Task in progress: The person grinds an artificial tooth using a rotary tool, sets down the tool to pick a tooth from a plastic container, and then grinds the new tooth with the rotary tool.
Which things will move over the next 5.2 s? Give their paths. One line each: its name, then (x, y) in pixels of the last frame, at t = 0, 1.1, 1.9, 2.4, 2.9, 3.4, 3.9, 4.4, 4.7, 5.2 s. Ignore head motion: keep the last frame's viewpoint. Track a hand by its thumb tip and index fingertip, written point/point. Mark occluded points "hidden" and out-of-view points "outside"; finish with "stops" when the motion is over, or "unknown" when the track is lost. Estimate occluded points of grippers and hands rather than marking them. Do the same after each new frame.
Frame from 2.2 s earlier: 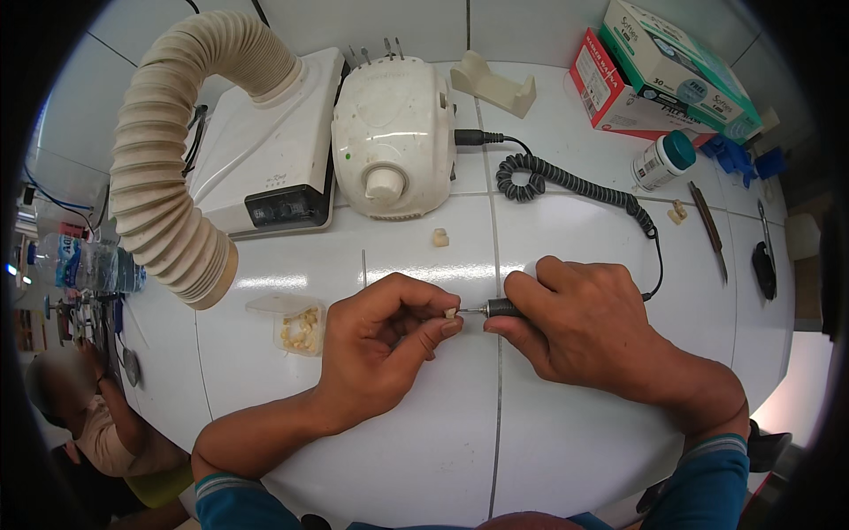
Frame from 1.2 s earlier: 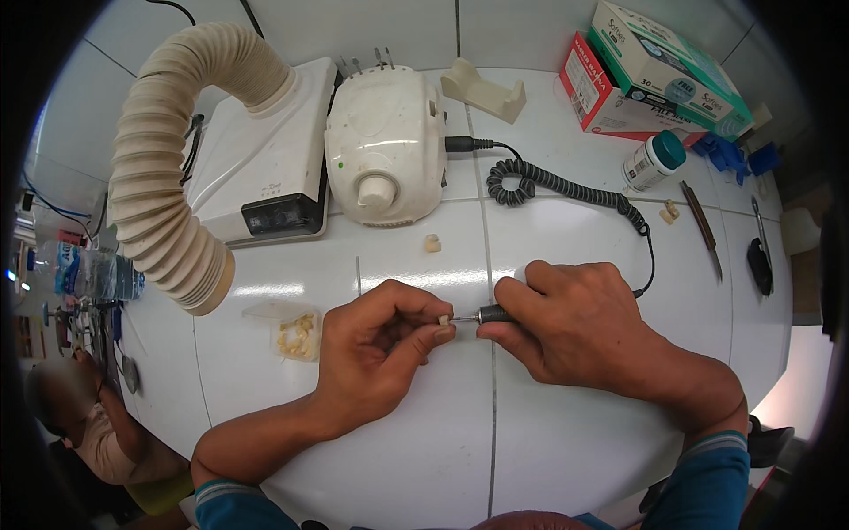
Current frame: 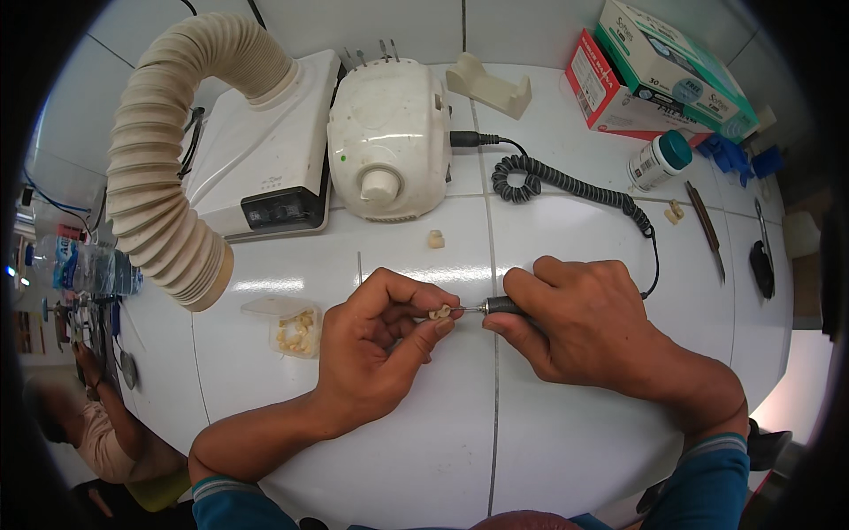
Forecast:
left hand: (440, 323)/(434, 303) (438, 328)/(438, 310) (443, 327)/(448, 295) (441, 328)/(438, 297) (441, 332)/(427, 306) (442, 332)/(434, 304) (449, 317)/(448, 288) (448, 312)/(449, 290) (454, 315)/(453, 298) (457, 317)/(451, 292)
right hand: (491, 323)/(531, 307) (489, 327)/(532, 309) (488, 329)/(529, 310) (489, 330)/(531, 311) (489, 328)/(533, 310) (490, 328)/(533, 308) (489, 317)/(527, 296) (486, 310)/(522, 291) (494, 310)/(529, 291) (494, 311)/(535, 294)

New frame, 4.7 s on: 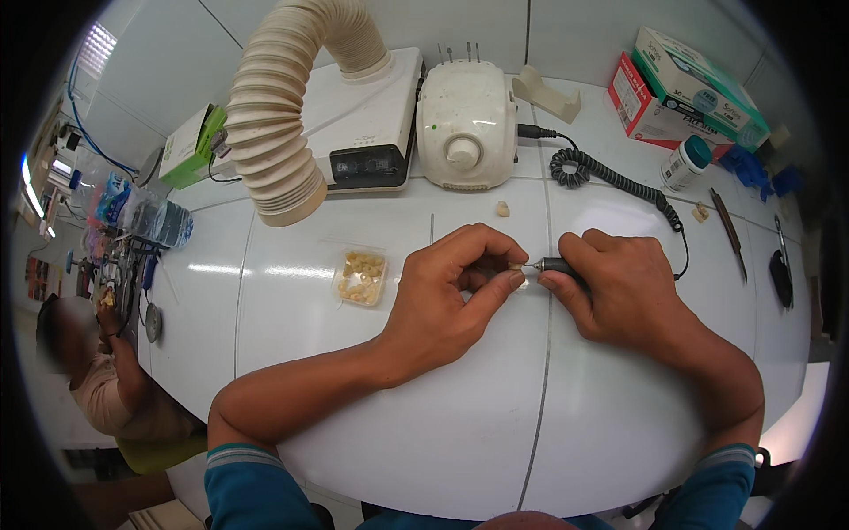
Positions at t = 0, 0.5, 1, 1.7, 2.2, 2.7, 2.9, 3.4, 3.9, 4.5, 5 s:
left hand: (514, 278)/(514, 263) (516, 280)/(513, 257) (513, 279)/(511, 259) (510, 278)/(507, 258) (507, 268)/(501, 249) (499, 271)/(498, 250) (497, 271)/(501, 252) (502, 284)/(507, 258) (507, 281)/(511, 262) (507, 288)/(505, 264) (507, 290)/(504, 272)

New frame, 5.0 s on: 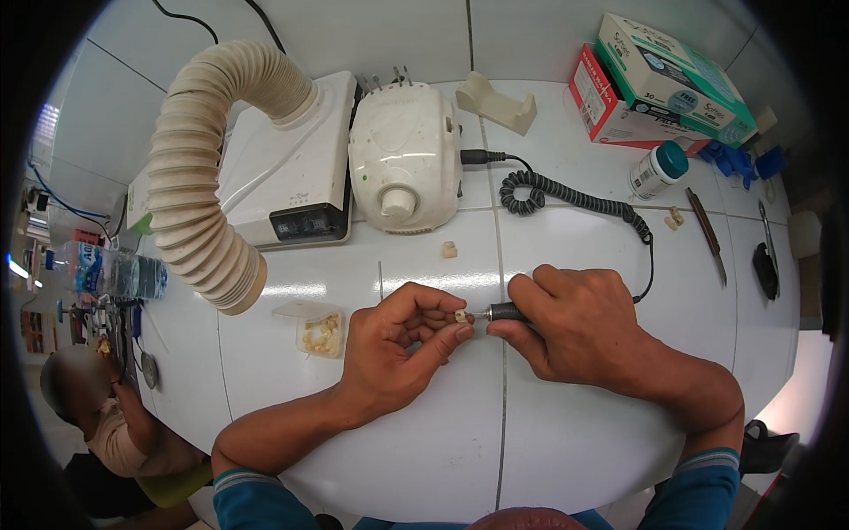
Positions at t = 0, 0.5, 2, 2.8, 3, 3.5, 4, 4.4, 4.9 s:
left hand: (461, 328)/(458, 308) (468, 316)/(464, 301) (466, 325)/(464, 311) (468, 323)/(465, 310) (465, 324)/(463, 307) (459, 316)/(457, 294) (459, 321)/(450, 300) (462, 320)/(456, 300) (458, 317)/(458, 291)

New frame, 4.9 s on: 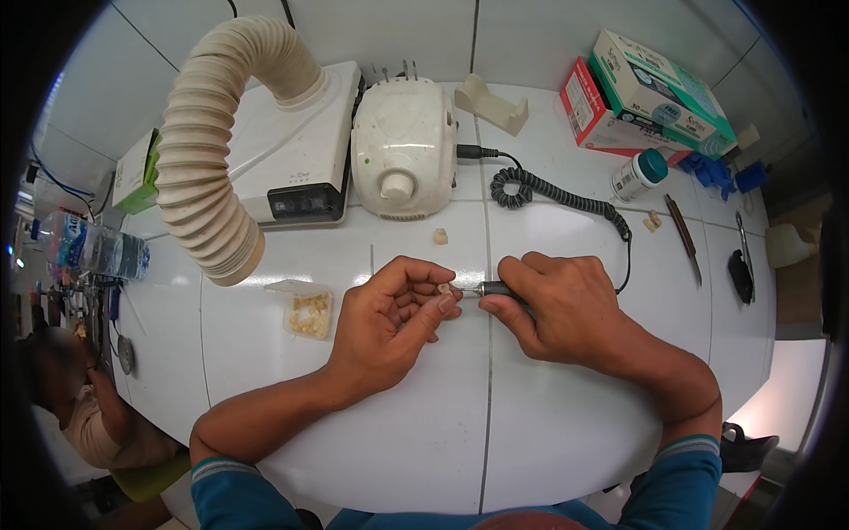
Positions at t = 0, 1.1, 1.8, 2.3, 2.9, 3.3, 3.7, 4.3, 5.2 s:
black rotary tool handpiece: (497, 289) (494, 297) (494, 305) (495, 306) (495, 306) (494, 306) (495, 304) (537, 208) (523, 194)
ivory artificial tooth: (446, 289) (443, 303) (443, 314) (443, 312) (441, 312) (445, 312) (445, 309) (444, 266) (438, 238)
left hand: (446, 303)/(445, 278) (449, 314)/(433, 300) (457, 328)/(439, 309) (456, 329)/(440, 310) (455, 325)/(434, 303) (453, 327)/(437, 303) (453, 325)/(441, 302) (455, 281)/(457, 253) (444, 252)/(440, 229)
right hand: (486, 305)/(518, 292) (482, 313)/(515, 295) (483, 322)/(516, 301) (484, 323)/(517, 302) (483, 324)/(515, 301) (483, 323)/(515, 302) (484, 322)/(516, 301) (517, 214)/(547, 213) (506, 201)/(535, 197)

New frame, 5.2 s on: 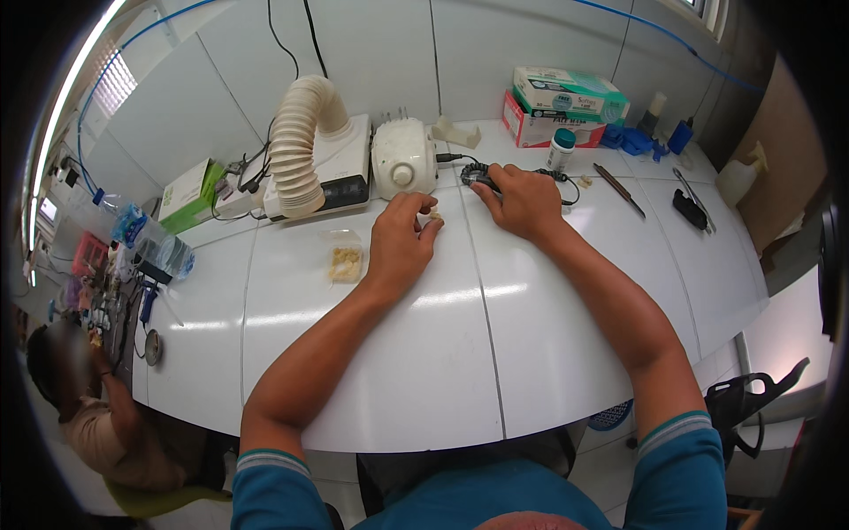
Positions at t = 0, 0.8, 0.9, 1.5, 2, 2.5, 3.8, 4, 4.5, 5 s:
black rotary tool handpiece: (488, 182) (499, 181) (499, 182) (503, 182) (504, 179) (493, 184) (491, 267) stops
ivory artificial tooth: hidden hidden hidden hidden hidden (321, 266) (449, 271) stops
clear plastic container of teeth: (345, 264) (345, 264) (345, 264) (356, 280) stops
left hand: (440, 222)/(435, 206) (317, 256)/(319, 248) (324, 258)/(327, 250) (343, 284)/(342, 273) (349, 282)/(347, 274) (317, 271)/(310, 265) (449, 281)/(443, 267) stops
right hand: (477, 186)/(498, 184) (482, 186)/(503, 183) (483, 186)/(504, 183) (485, 187)/(509, 185) (487, 186)/(508, 181) (481, 189)/(502, 182) (480, 278)/(510, 271) stops

